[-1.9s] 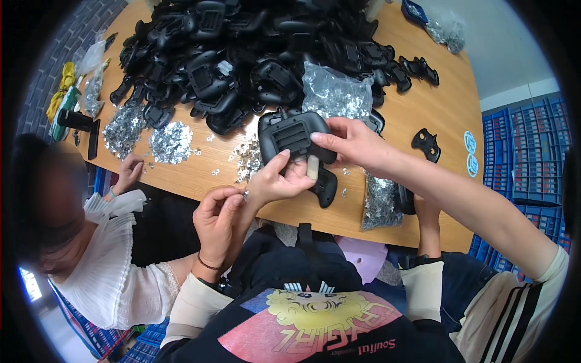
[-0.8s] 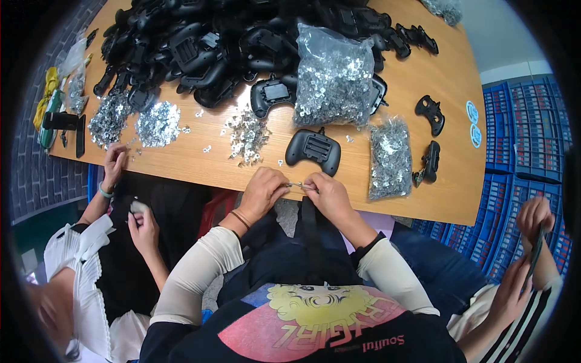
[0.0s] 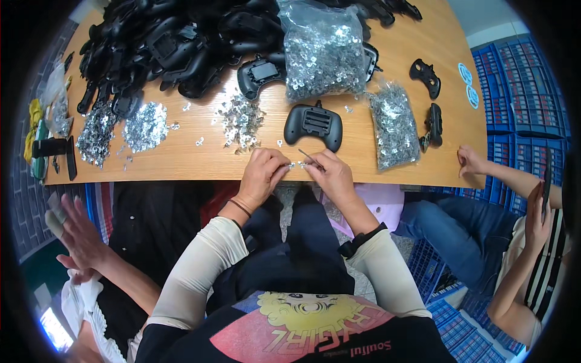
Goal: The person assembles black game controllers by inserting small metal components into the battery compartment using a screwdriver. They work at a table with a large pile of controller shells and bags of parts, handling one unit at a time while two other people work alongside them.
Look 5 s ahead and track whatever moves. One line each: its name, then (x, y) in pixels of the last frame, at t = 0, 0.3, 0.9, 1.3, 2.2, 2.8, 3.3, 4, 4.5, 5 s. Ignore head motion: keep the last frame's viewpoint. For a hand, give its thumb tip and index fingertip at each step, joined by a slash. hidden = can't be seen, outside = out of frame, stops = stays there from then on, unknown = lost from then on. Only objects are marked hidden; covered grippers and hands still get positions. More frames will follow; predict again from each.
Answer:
black game controller shell: (314, 123) (314, 123) (314, 123) (314, 123) (315, 127) (325, 131) (327, 166) (271, 215) (274, 250) (275, 257)
small thin screwdriver: (311, 159) (330, 164) hidden hidden (318, 182) (346, 187) hidden hidden (293, 212) (297, 208)
left hand: (287, 169)/(287, 162) (273, 171)/(271, 151) unknown
right hand: (309, 169)/(310, 162) (324, 165)/(324, 155) unknown

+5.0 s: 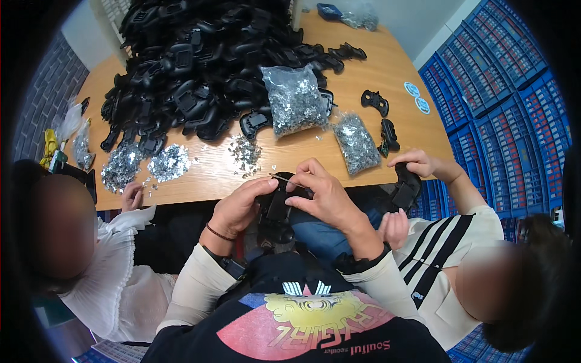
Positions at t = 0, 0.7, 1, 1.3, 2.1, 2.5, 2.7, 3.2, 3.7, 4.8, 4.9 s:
black game controller shell: (278, 208) (279, 208) (278, 212) (278, 211) (281, 203) (282, 197) (281, 193) (267, 173) (258, 177) (312, 207) (313, 206)
small thin screwdriver: (288, 181) (290, 186) (283, 186) (283, 186) (289, 187) (295, 179) (290, 180) (273, 182) (254, 202) (341, 208) (341, 208)
left hand: (272, 182)/(284, 185) (272, 183)/(285, 184) (273, 185)/(285, 185) (278, 187)/(287, 185) (271, 177)/(280, 179) (264, 174)/(278, 174) (263, 171)/(277, 172) (245, 153)/(263, 154) (237, 168)/(253, 167) (276, 161)/(280, 155) (277, 161)/(280, 154)
right hand: (292, 203)/(295, 189) (292, 200)/(294, 189) (290, 202)/(290, 186) (290, 199)/(292, 188) (291, 191)/(289, 184) (296, 189)/(292, 179) (293, 188)/(290, 179) (272, 202)/(276, 171) (262, 207)/(263, 200) (329, 219)/(329, 217) (329, 220)/(330, 218)

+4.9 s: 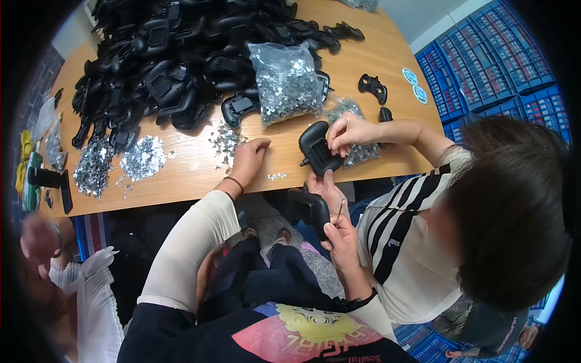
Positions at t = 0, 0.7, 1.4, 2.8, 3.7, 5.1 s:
black game controller shell: (307, 206) (301, 213) (284, 209) (295, 214) (295, 214) (232, 238)
small thin screwdriver: (340, 211) (335, 211) (324, 209) (334, 212) hidden hidden
left hand: (264, 151)/(268, 143) (258, 150)/(270, 130) (254, 160)/(254, 153) (268, 155)/(263, 152) (258, 144)/(257, 142) (219, 226)/(211, 206)
right hand: (326, 224)/(326, 222) (326, 225)/(325, 223) (313, 222)/(314, 220) (322, 226)/(322, 224) (327, 225)/(318, 212) (317, 178)/(311, 169)

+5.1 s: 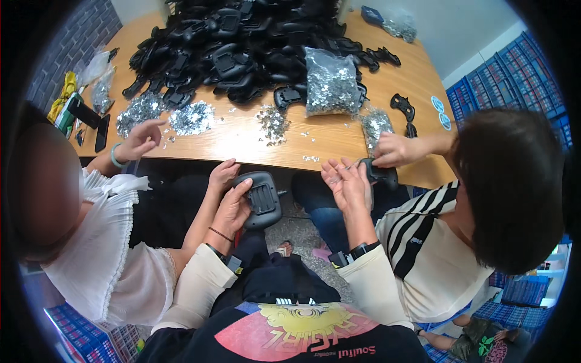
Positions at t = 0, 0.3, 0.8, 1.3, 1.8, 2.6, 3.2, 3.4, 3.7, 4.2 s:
black game controller shell: (260, 200) (259, 202) (263, 200) (271, 196) (291, 183) (292, 180) (293, 199) (290, 204) (288, 216) (290, 223)
left hand: (251, 183)/(247, 168) (250, 181)/(257, 182) (258, 184)/(267, 182) (272, 185)/(278, 182) (273, 174)/(284, 173) (289, 191)/(290, 188) (284, 206)/(291, 199) (281, 212)/(285, 206) (280, 218)/(282, 211) (280, 230)/(283, 220)
right hand: (346, 165)/(342, 159) (351, 158)/(347, 154) (350, 156)/(343, 152) (279, 219)/(276, 204) (295, 194)/(295, 189) (305, 187)/(298, 183) (300, 196)/(287, 198) (296, 203)/(285, 205) (297, 206)/(286, 211) (293, 226)/(287, 224)

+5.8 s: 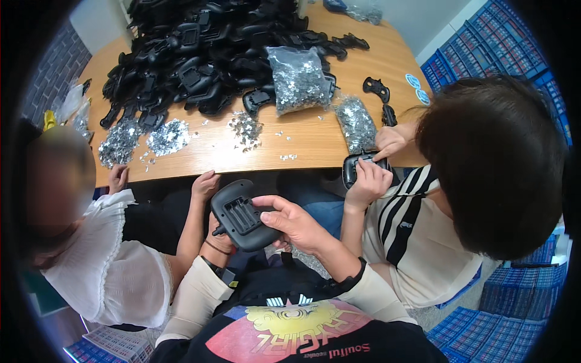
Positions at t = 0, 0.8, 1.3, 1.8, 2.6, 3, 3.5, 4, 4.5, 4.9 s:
black game controller shell: (243, 216) (264, 219) (260, 218) (246, 196) (249, 201) stops
left hand: (218, 194)/(240, 193) (248, 209)/(265, 203) (254, 216)/(262, 211) (246, 195)/(250, 192) (243, 196)/(249, 196) stops
right hand: (265, 214)/(255, 204) (284, 191)/(282, 198) (276, 201)/(270, 198) (282, 193)/(292, 166) (290, 193)/(297, 164) (293, 195)/(298, 165) stops

